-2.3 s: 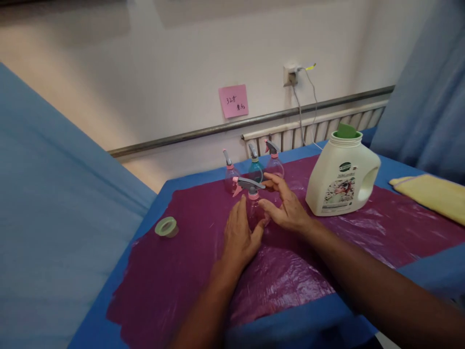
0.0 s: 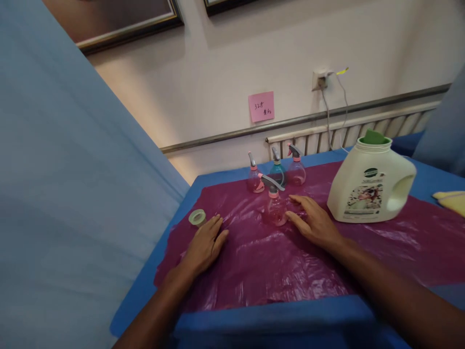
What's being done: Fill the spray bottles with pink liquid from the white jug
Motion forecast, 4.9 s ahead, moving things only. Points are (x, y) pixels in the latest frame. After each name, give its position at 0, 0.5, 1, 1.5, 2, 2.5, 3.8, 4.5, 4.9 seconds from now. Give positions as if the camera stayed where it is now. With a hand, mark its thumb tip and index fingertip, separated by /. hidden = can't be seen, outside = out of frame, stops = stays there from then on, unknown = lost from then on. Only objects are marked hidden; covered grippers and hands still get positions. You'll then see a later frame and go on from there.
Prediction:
right hand: (288, 212)/(288, 198) (290, 213)/(288, 199) (287, 216)/(284, 200) (290, 214)/(287, 197) (324, 194)/(315, 181) (284, 180)/(282, 174) (297, 188)/(306, 214) (293, 190)/(295, 200) (276, 192)/(285, 180)

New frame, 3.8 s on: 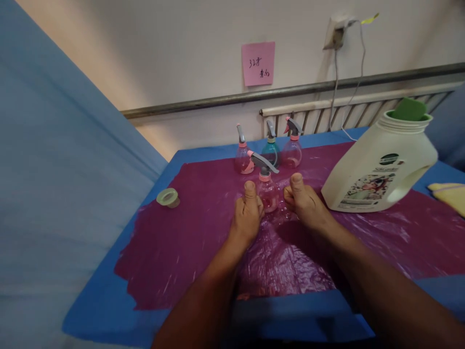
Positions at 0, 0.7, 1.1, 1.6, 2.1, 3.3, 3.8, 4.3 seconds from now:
pink and grey spray head: (263, 164) (263, 164) (263, 168) (264, 170) (264, 171) (264, 163) (209, 165) (157, 250)
left hand: (250, 182)/(256, 218) (269, 192)/(254, 181) (275, 200)/(262, 182) stops
right hand: (293, 177)/(298, 206) (288, 178)/(287, 188) (266, 179)/(278, 164) (262, 182)/(269, 165) (264, 182)/(265, 164) (262, 175)/(262, 159) (221, 186)/(218, 171) (174, 240)/(178, 239)

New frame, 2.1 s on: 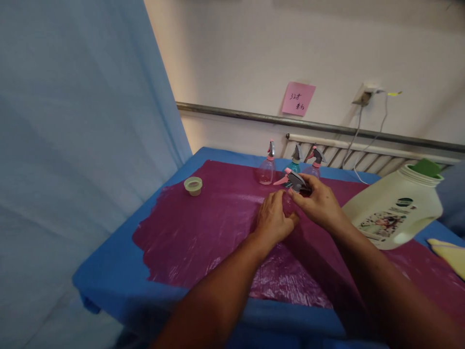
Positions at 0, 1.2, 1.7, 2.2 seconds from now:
pink and grey spray head: (294, 181) (300, 174) (284, 158) (184, 224)
right hand: (291, 191)/(293, 176) (294, 183)/(294, 171) (280, 177)/(278, 166) (199, 219)/(200, 221)

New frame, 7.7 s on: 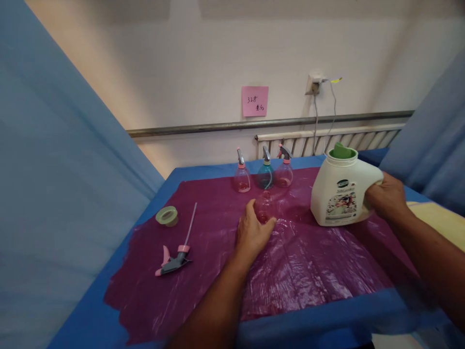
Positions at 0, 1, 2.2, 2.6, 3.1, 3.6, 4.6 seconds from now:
white jug with green spout: (343, 191) (335, 197) (338, 195) (340, 194) stops
right hand: (360, 184)/(357, 181) (343, 175)/(343, 173) (345, 171)/(345, 169) (347, 171)/(346, 168) (346, 169)/(348, 167) (347, 167)/(349, 166) (347, 165)/(350, 164)

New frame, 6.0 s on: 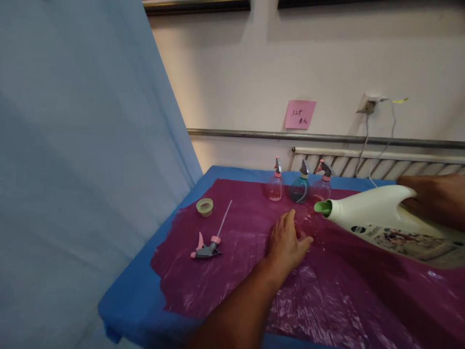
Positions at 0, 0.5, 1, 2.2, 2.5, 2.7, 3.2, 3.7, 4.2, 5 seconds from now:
clear pink spray bottle body: (304, 224) (303, 222) (303, 219) stops
left hand: (309, 240)/(295, 211) (307, 238)/(295, 210) (304, 234)/(293, 207) (302, 228)/(291, 203) (300, 228)/(292, 203) (301, 229)/(292, 203) (302, 231)/(294, 205) stops

